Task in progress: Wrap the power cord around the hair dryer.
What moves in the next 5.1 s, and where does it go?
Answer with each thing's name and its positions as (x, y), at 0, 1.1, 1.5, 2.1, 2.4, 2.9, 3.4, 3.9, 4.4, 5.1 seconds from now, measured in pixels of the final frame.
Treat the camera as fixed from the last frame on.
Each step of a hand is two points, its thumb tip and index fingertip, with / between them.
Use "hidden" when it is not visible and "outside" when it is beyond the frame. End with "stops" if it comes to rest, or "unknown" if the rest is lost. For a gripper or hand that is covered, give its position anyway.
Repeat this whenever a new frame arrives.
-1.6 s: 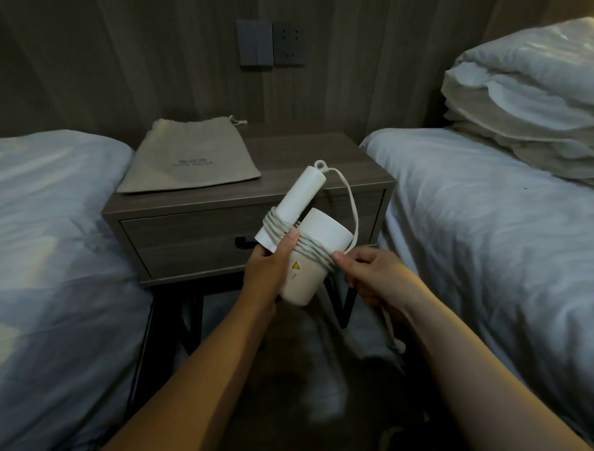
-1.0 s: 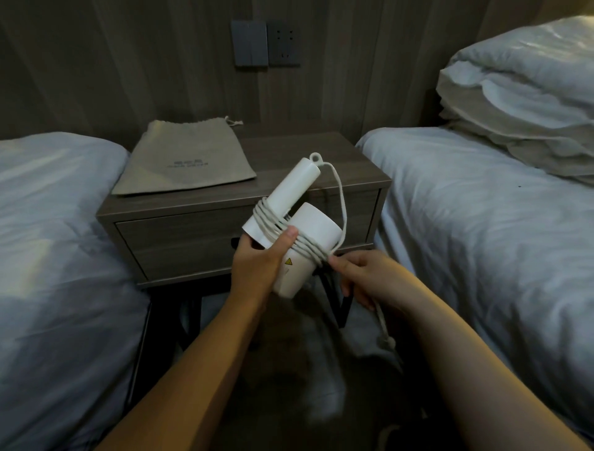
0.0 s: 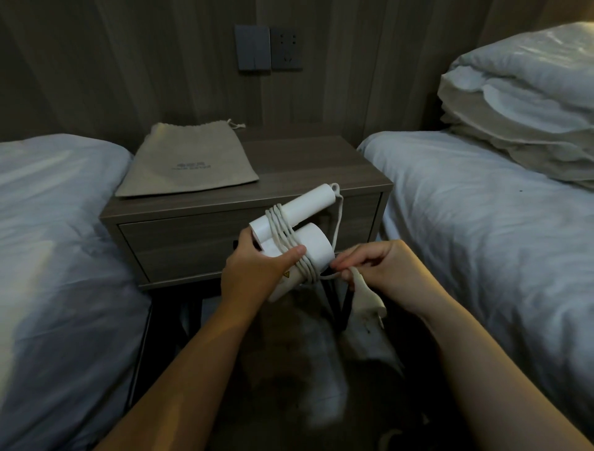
white hair dryer with cord: (291, 245) (319, 256) (322, 260) (317, 264) (321, 269) (315, 248) (321, 251) (318, 245) (315, 246) (314, 277)
left hand: (301, 247)/(267, 227) (333, 271)/(300, 235) (337, 270)/(306, 241) (315, 251)/(303, 240) (321, 260)/(308, 246) (292, 226)/(316, 236) (296, 227)/(313, 232) (314, 238)/(304, 229) (322, 253)/(302, 224) (315, 287)/(305, 219)
right hand: (338, 276)/(334, 271) (339, 252)/(343, 270) (334, 264)/(344, 254) (339, 312)/(321, 242) (338, 313)/(322, 244) (339, 239)/(371, 204) (340, 266)/(329, 234) (352, 235)/(336, 227) (342, 253)/(334, 247) (333, 276)/(344, 276)

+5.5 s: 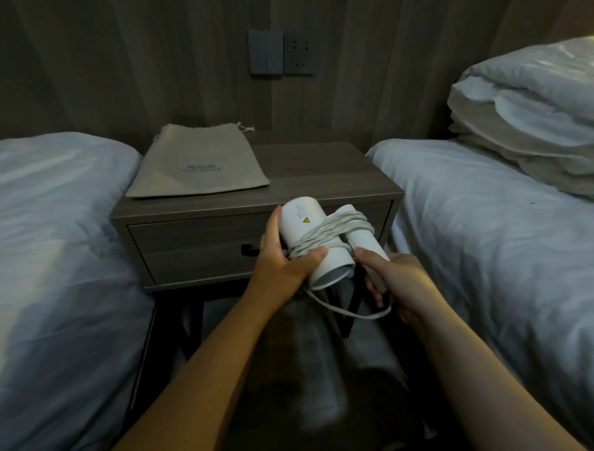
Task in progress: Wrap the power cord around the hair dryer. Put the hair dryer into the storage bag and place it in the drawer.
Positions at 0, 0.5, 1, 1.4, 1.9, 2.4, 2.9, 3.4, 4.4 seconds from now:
white hair dryer with cord: (328, 238) (315, 150) (315, 128) (314, 129) (353, 114) (360, 129) (341, 144) (325, 154) (323, 167)
beige drawstring storage bag: (200, 163) (200, 163) (200, 163) (195, 163) (253, 128) (248, 150) (242, 141) (231, 144) (258, 163)
left hand: (328, 251)/(284, 203) (293, 150)/(277, 136) (249, 145)/(246, 144) (250, 155)/(244, 158) (244, 139)/(251, 130) (293, 191)/(284, 182) (275, 157)/(269, 167) (273, 119)/(266, 132) (319, 133)/(313, 137)
right hand: (354, 248)/(364, 274) (342, 164)/(345, 190) (331, 142)/(331, 158) (332, 144)/(333, 160) (371, 136)/(366, 146) (381, 149)/(379, 164) (371, 158)/(375, 183) (354, 168)/(363, 195) (345, 172)/(356, 194)

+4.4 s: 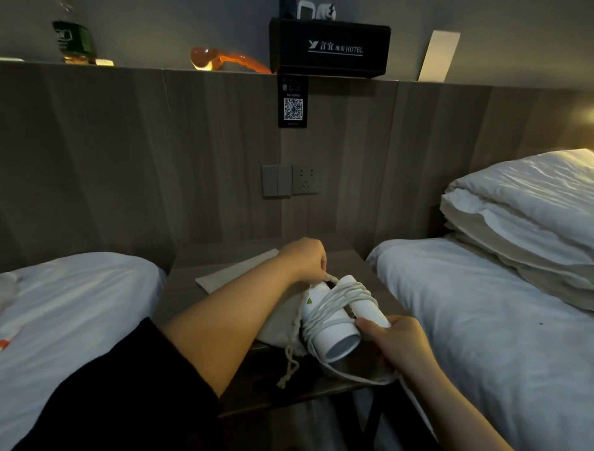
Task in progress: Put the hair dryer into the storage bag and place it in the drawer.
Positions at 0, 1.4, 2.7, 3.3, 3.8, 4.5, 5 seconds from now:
white hair dryer with cord: (335, 312) (346, 300) (322, 291) (328, 281) (337, 286) (335, 275) (323, 299)
beige drawstring storage bag: (274, 305) (304, 275) (305, 267) (299, 266) (307, 268) (297, 276) (308, 275)
left hand: (329, 274)/(323, 276) (315, 324)/(307, 327) (288, 295)/(276, 272) (307, 303)/(308, 300) (311, 290)/(316, 289) (316, 328)/(316, 315) (295, 299)/(287, 305)
right hand: (355, 318)/(368, 340) (358, 296)/(358, 309) (340, 288)/(338, 295) (349, 282)/(343, 289) (354, 294)/(350, 300) (350, 285)/(352, 289) (336, 288)/(333, 293)

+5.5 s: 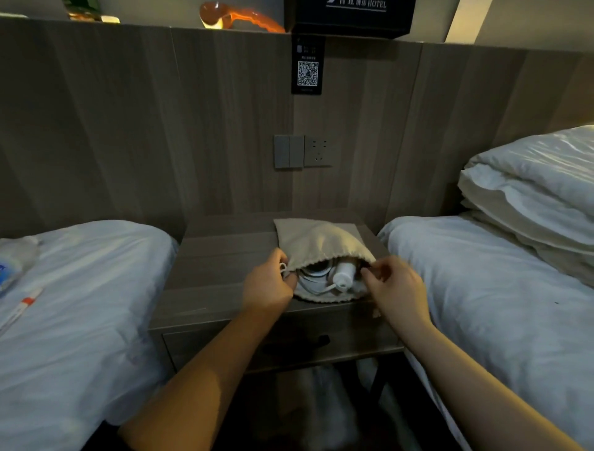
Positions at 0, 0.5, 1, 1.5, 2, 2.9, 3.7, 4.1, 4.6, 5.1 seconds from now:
white hair dryer with cord: (327, 272) (327, 272) (331, 254) hidden hidden hidden hidden hidden hidden hidden
beige drawstring storage bag: (320, 245) (320, 247) (327, 235) (331, 215) (326, 219) (323, 232) (328, 228) (326, 238) (336, 251) (335, 257)
left hand: (294, 270)/(286, 266) (285, 266)/(279, 273) (290, 240)/(285, 257) (285, 115)/(286, 137) (237, 131)/(246, 143) (315, 164)/(314, 161) (264, 153)/(274, 166) (286, 189)/(292, 196) (323, 223)/(320, 223) (303, 224)/(308, 233)
right hand: (361, 272)/(370, 269) (332, 287)/(348, 250) (379, 249)/(384, 267) (387, 139)/(394, 155) (444, 136)/(450, 135) (346, 172)/(356, 166) (401, 150)/(400, 166) (348, 177)/(361, 204) (352, 182)/(348, 166) (353, 221)/(356, 221)

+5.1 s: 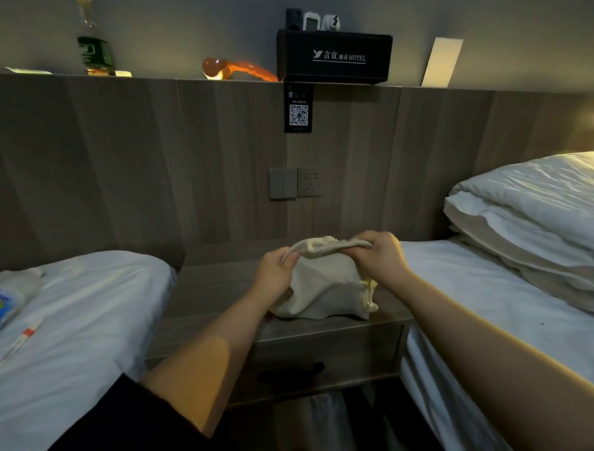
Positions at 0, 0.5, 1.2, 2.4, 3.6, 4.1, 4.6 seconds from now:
beige drawstring storage bag: (325, 283) (370, 373) (402, 417) (341, 393) (298, 400) (297, 383) hidden
wooden drawer with black handle: (291, 366) (291, 366) (301, 400) outside outside (312, 450) (294, 371)
left hand: (295, 252)/(299, 261) (315, 317)/(315, 345) (297, 363)/(298, 356) (296, 355)/(317, 386) (270, 388)/(258, 375) (302, 437)/(289, 418) (286, 354)/(277, 309)
right hand: (340, 248)/(343, 249) (383, 300)/(389, 308) (417, 340)/(418, 342) (405, 365)/(389, 365) (334, 396)/(335, 383) (342, 430)/(349, 418) (317, 354)/(317, 308)

